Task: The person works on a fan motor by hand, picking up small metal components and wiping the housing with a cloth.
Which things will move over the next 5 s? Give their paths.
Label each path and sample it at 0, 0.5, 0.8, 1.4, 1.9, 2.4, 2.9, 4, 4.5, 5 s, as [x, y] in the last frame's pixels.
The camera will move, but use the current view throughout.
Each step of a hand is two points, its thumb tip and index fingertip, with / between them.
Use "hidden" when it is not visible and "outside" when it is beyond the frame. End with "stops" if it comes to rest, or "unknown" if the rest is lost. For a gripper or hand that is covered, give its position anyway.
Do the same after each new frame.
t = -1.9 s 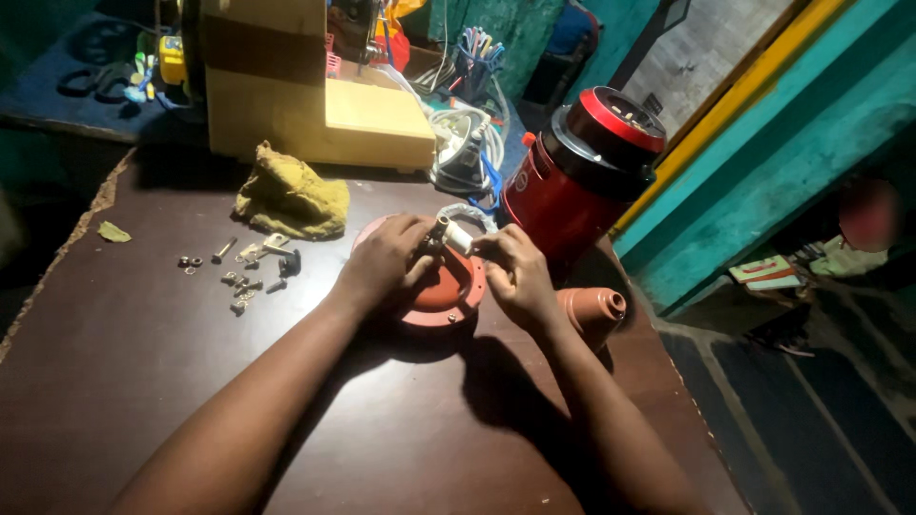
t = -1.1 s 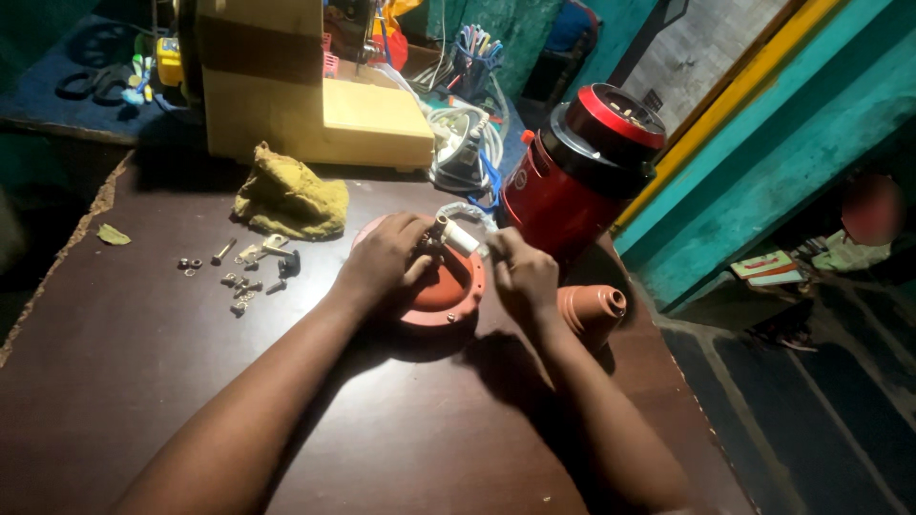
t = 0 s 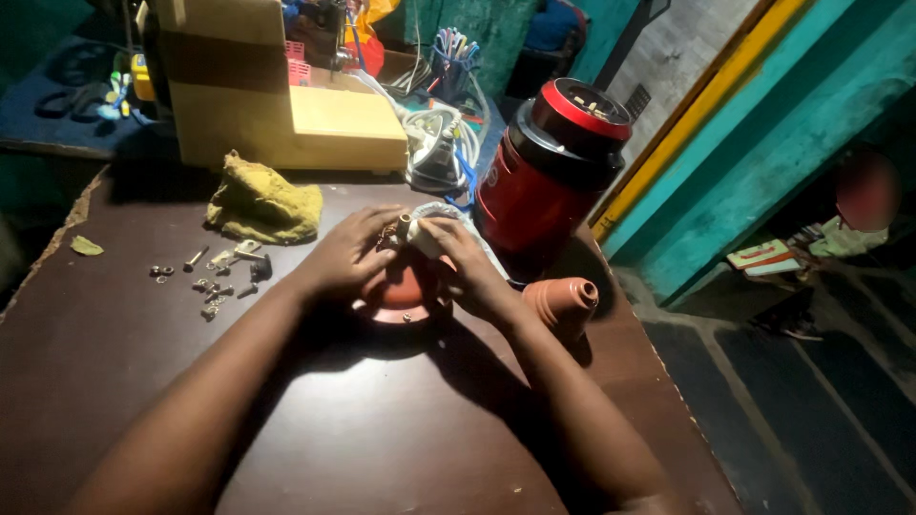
round red-brown fan motor: [401, 278] [402, 279] [404, 282] [400, 283] [393, 280] [393, 280] [393, 280] [372, 268] [387, 277] [374, 270]
yellow cloth: [263, 203] [263, 203] [263, 203] [263, 203] [269, 209] [365, 170] [471, 185] [388, 288] [417, 225] [400, 282]
left hand: [390, 256]/[401, 213] [398, 242]/[407, 215] [388, 248]/[409, 215] [378, 255]/[404, 227] [250, 229]/[273, 213] [302, 191]/[344, 139] [365, 210]/[377, 178] [394, 315]/[344, 231] [377, 319]/[351, 229] [374, 308]/[342, 233]
right hand: [433, 275]/[416, 224] [425, 273]/[421, 230] [423, 270]/[426, 238] [447, 244]/[444, 232] [449, 257]/[449, 247] [470, 223]/[484, 182] [500, 230]/[502, 197] [392, 322]/[390, 289] [432, 244]/[417, 225] [416, 316]/[405, 287]

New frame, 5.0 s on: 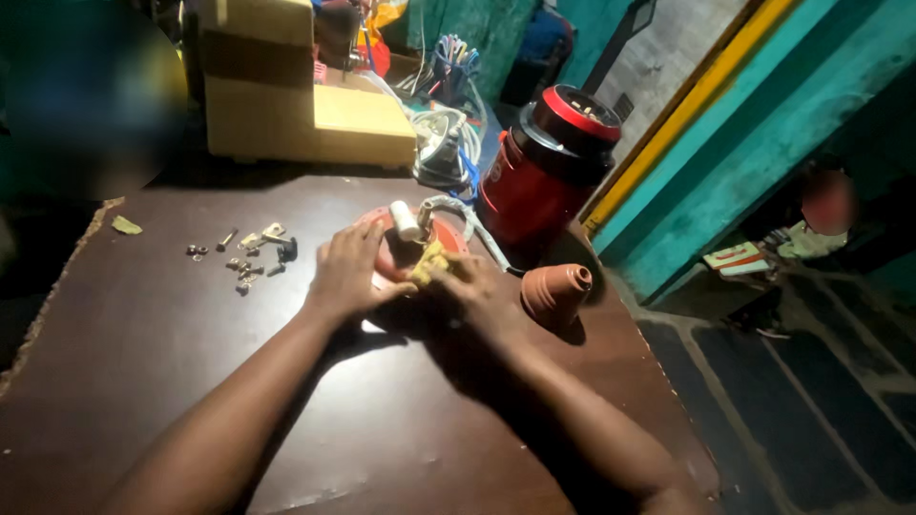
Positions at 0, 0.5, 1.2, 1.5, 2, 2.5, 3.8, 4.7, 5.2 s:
round red-brown fan motor: [408, 253] [415, 266] [426, 246] [422, 246] [423, 248] [424, 248] stops
yellow cloth: [431, 263] [421, 294] [409, 259] [401, 252] [485, 269] [443, 282] [465, 266] [474, 225] [451, 243]
left hand: [407, 286]/[380, 221] [366, 240]/[373, 232] [357, 231]/[368, 231] [363, 235]/[370, 230] [372, 250]/[366, 222] [382, 249]/[374, 222] [402, 275]/[391, 230] stops
right hand: [442, 294]/[433, 269] [426, 329]/[405, 305] [391, 281]/[385, 250] [387, 270]/[376, 240] [475, 286]/[478, 273] [446, 315]/[445, 295] [481, 291]/[470, 276] [478, 233]/[478, 225] [460, 258]/[454, 247]

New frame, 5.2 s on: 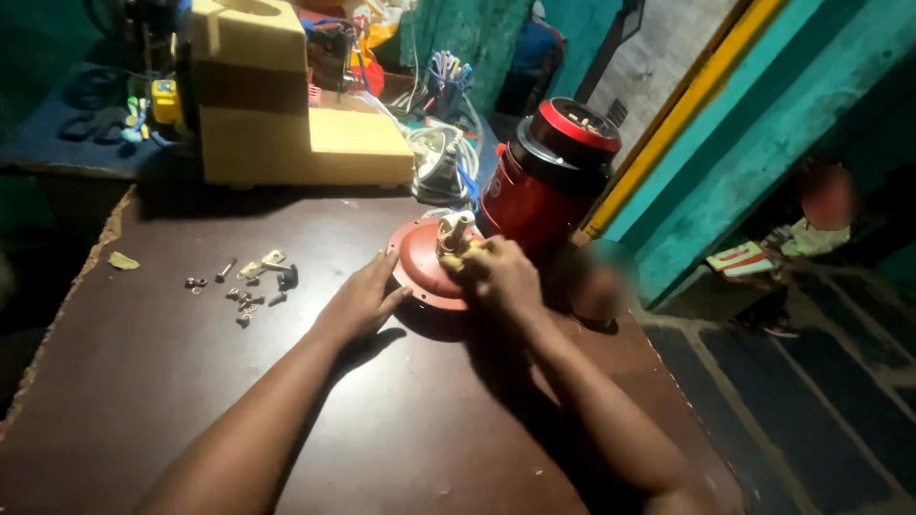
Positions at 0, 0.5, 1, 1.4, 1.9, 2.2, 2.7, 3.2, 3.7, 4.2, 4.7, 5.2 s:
round red-brown fan motor: [438, 263] [448, 258] [449, 263] [450, 263] [458, 262] [460, 260] [459, 255] [460, 268] [412, 296] stops
yellow cloth: [459, 259] [445, 284] [482, 254] [478, 236] [489, 257] [504, 243] [507, 244] [480, 233] [414, 249] [422, 241] [465, 316] [476, 309]
left hand: [408, 289]/[393, 247] [412, 291]/[399, 248] [415, 294]/[399, 246] [415, 293]/[399, 245] [415, 297]/[413, 253] [420, 297]/[411, 253] [423, 309]/[413, 256] [423, 298]/[410, 249] [376, 271]/[376, 244] [357, 265]/[376, 248] stops
right hand: [469, 273]/[462, 262] [450, 316]/[436, 297] [488, 264]/[485, 252] [478, 239]/[475, 228] [499, 275]/[490, 257] [500, 261]/[494, 246] [505, 260]/[506, 245] [492, 257]/[485, 242] [432, 271]/[415, 249] [435, 262]/[425, 240] [480, 341]/[459, 330] [484, 336]/[465, 322]

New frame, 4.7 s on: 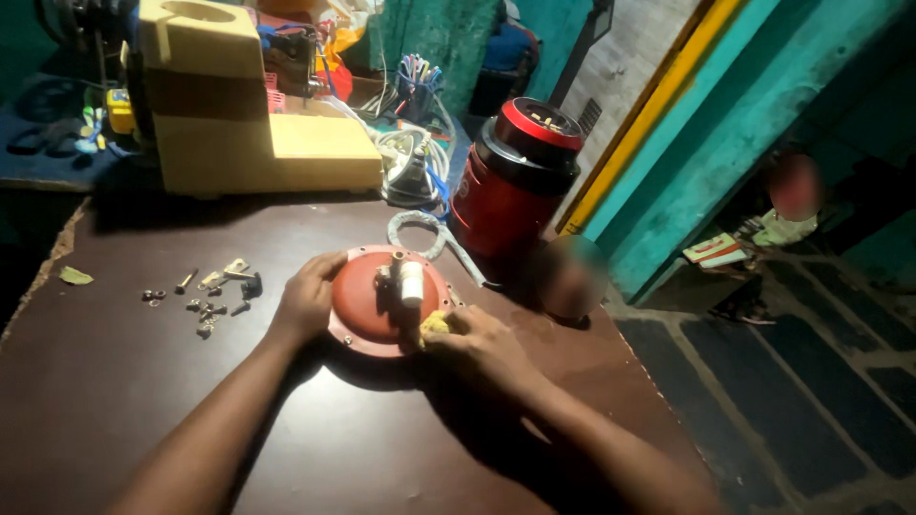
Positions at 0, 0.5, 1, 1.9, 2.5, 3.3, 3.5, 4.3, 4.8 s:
round red-brown fan motor: [386, 300] [387, 301] [378, 303] [372, 307] [373, 303] [379, 304] [371, 303] stops
yellow cloth: [435, 326] [445, 319] [429, 325] [398, 345] [343, 317] [366, 307] [385, 334] [420, 253] [465, 260]
left hand: [322, 278]/[342, 256] [323, 273]/[345, 260] [307, 263]/[324, 255] [311, 268]/[316, 262] [309, 269]/[310, 269] [297, 268]/[307, 266] [311, 270]/[315, 264] stops
right hand: [452, 351]/[429, 341] [454, 346]/[434, 333] [438, 345]/[429, 335] [417, 371]/[388, 353] [306, 362]/[292, 336] [287, 328]/[287, 308] [321, 375]/[313, 343] [429, 277]/[419, 261] [470, 264]/[472, 255]

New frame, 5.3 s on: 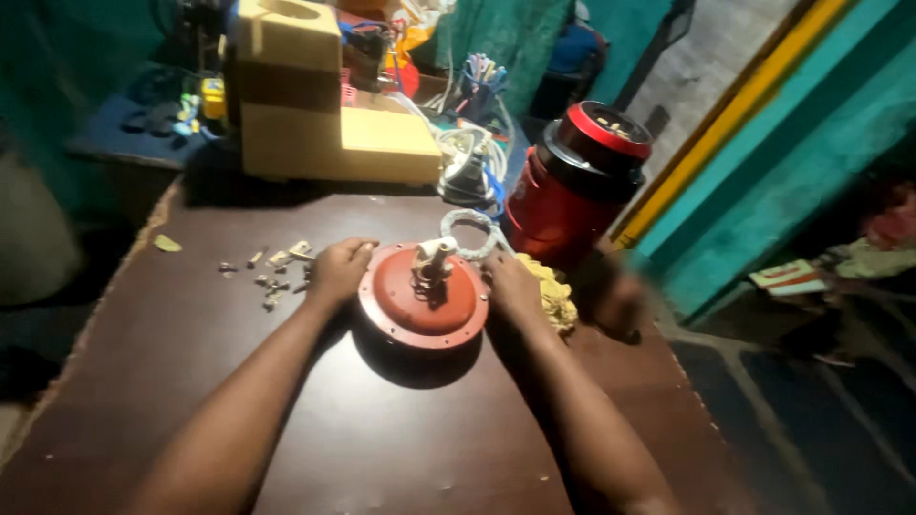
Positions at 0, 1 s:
left hand: [370, 245]/[375, 241] [254, 268]/[246, 261]

